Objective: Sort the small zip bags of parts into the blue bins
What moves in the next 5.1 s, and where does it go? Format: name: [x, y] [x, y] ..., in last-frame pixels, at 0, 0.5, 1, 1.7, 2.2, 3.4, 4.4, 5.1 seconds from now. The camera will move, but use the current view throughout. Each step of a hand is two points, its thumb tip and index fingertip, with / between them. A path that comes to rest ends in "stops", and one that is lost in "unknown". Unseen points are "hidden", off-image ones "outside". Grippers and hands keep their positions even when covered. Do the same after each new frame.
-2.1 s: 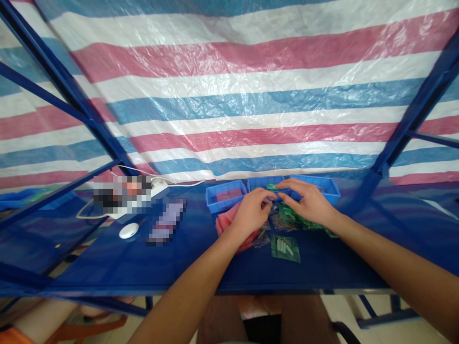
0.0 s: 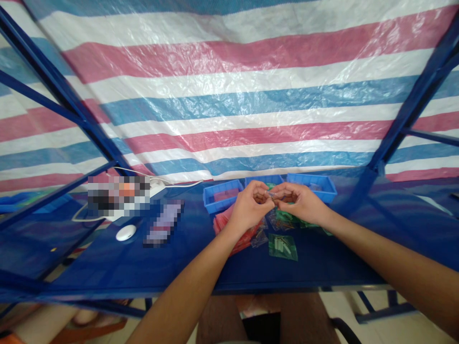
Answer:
small clear zip bag of parts: [271, 195] [272, 194] [278, 189] [271, 192] [285, 181] hidden hidden hidden
left hand: [271, 202]/[269, 191] [272, 200]/[269, 192] [276, 197]/[276, 191] [274, 197]/[269, 189] [276, 208]/[277, 199] [263, 211]/[273, 202] [272, 197]/[271, 186] [272, 198]/[273, 190]
right hand: [275, 205]/[271, 196] [275, 202]/[274, 195] [279, 189]/[281, 186] [276, 197]/[273, 191] [291, 179]/[289, 176] [289, 182]/[290, 185] [277, 197]/[276, 191] [275, 200]/[276, 195]

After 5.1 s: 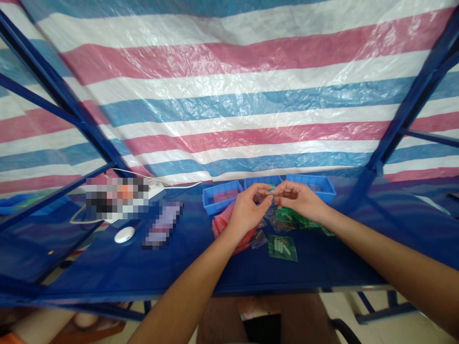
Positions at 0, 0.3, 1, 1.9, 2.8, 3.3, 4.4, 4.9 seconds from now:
right hand: [275, 201]/[276, 196] [276, 200]/[275, 196] [274, 208]/[274, 197] [280, 190]/[281, 178] [275, 198]/[277, 196] [275, 199]/[272, 190] [277, 199]/[275, 196] [279, 196]/[276, 196]

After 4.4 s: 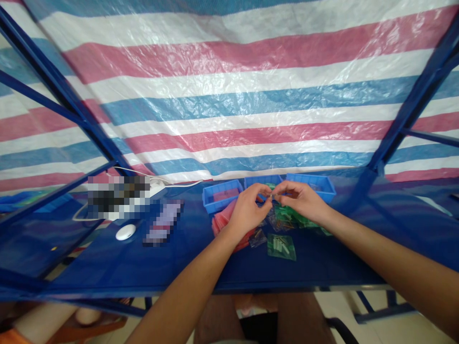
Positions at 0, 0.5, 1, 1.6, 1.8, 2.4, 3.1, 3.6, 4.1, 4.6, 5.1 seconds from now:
small clear zip bag of parts: [273, 195] [274, 198] [272, 182] hidden hidden hidden hidden hidden hidden hidden hidden
green zip bag of parts: hidden hidden hidden hidden [281, 219] [272, 193] [275, 191] [274, 188] [282, 186] [270, 189] [272, 192]
left hand: [270, 200]/[273, 194] [268, 197]/[275, 194] [270, 195]/[272, 181] [291, 228]/[290, 205] [288, 232]/[289, 211] [272, 205]/[277, 204] [273, 200]/[275, 187] [272, 197]/[271, 182] [279, 202]/[281, 189] [267, 192]/[268, 190] [271, 197]/[271, 185]
right hand: [276, 199]/[274, 196] [279, 196]/[275, 196] [283, 186]/[275, 182] [290, 185]/[291, 186] [287, 187]/[286, 186] [280, 195]/[276, 195] [278, 197]/[276, 189] [278, 197]/[278, 188] [280, 191]/[285, 186] [280, 189]/[279, 183] [275, 201]/[274, 194]

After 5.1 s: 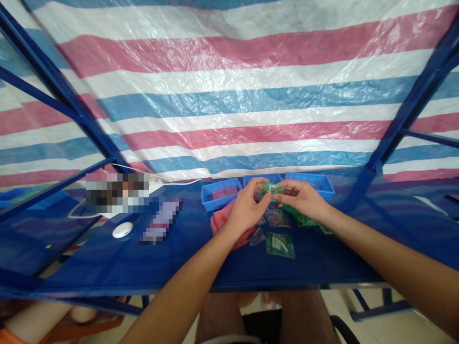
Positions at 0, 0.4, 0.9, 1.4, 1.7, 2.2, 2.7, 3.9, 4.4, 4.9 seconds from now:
green zip bag of parts: [271, 189] [274, 185] [267, 187] [279, 181] [270, 186] [259, 178] [266, 184] stops
left hand: [270, 195]/[270, 183] [272, 193]/[273, 183] [268, 191]/[270, 181] [272, 192]/[273, 185] [272, 193]/[274, 187] [254, 185]/[255, 180] [247, 182]/[253, 179] [255, 188]/[260, 186] stops
right hand: [274, 199]/[273, 192] [276, 194]/[283, 189] [277, 191]/[277, 179] [279, 187]/[288, 184] [276, 199]/[274, 188] [276, 191]/[275, 188] [272, 202]/[267, 199] [267, 225]/[257, 220] [265, 232]/[252, 224] [266, 225]/[257, 221]

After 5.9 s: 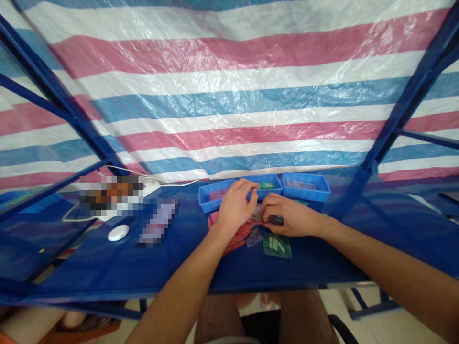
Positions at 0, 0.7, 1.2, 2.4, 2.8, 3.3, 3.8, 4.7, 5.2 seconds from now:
pink zip bag of parts: [257, 215] [268, 198] [266, 196] [269, 190] [275, 185] [265, 186] [269, 193] [271, 197] [272, 193]
left hand: [254, 192]/[261, 189] [260, 195]/[265, 188] [267, 193]/[262, 177] [266, 191]/[259, 182] [275, 201]/[273, 191] [264, 188]/[265, 190] [264, 186]/[266, 190] [263, 185]/[267, 188] [268, 191]/[262, 176]
right hand: [269, 227]/[268, 226] [279, 191]/[280, 192] [273, 194]/[271, 194] [274, 191]/[272, 190] [276, 188]/[277, 188] [279, 182]/[277, 176] [275, 190]/[274, 188] [277, 186]/[274, 187] [282, 179]/[278, 183]

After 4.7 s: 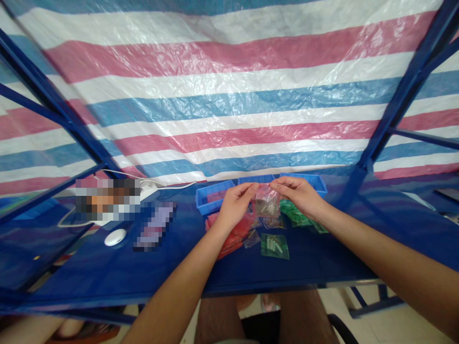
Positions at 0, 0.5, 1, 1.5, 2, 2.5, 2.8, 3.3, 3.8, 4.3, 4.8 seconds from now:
pink zip bag of parts: [267, 199] [268, 195] [271, 191] [259, 187] [261, 191] [269, 196] [254, 185] [218, 185] [220, 191] stops
left hand: [259, 186]/[263, 190] [264, 193]/[258, 177] [263, 193]/[264, 187] [258, 187]/[258, 188] [260, 189]/[250, 176] [265, 196]/[267, 188] [250, 187]/[250, 178] [215, 181]/[214, 175] [215, 193]/[217, 187] stops
right hand: [273, 187]/[270, 188] [277, 181]/[274, 184] [274, 188]/[277, 187] [276, 182]/[272, 184] [269, 195]/[270, 195] [272, 189]/[270, 182] [273, 184]/[272, 179] [270, 188]/[270, 182] stops

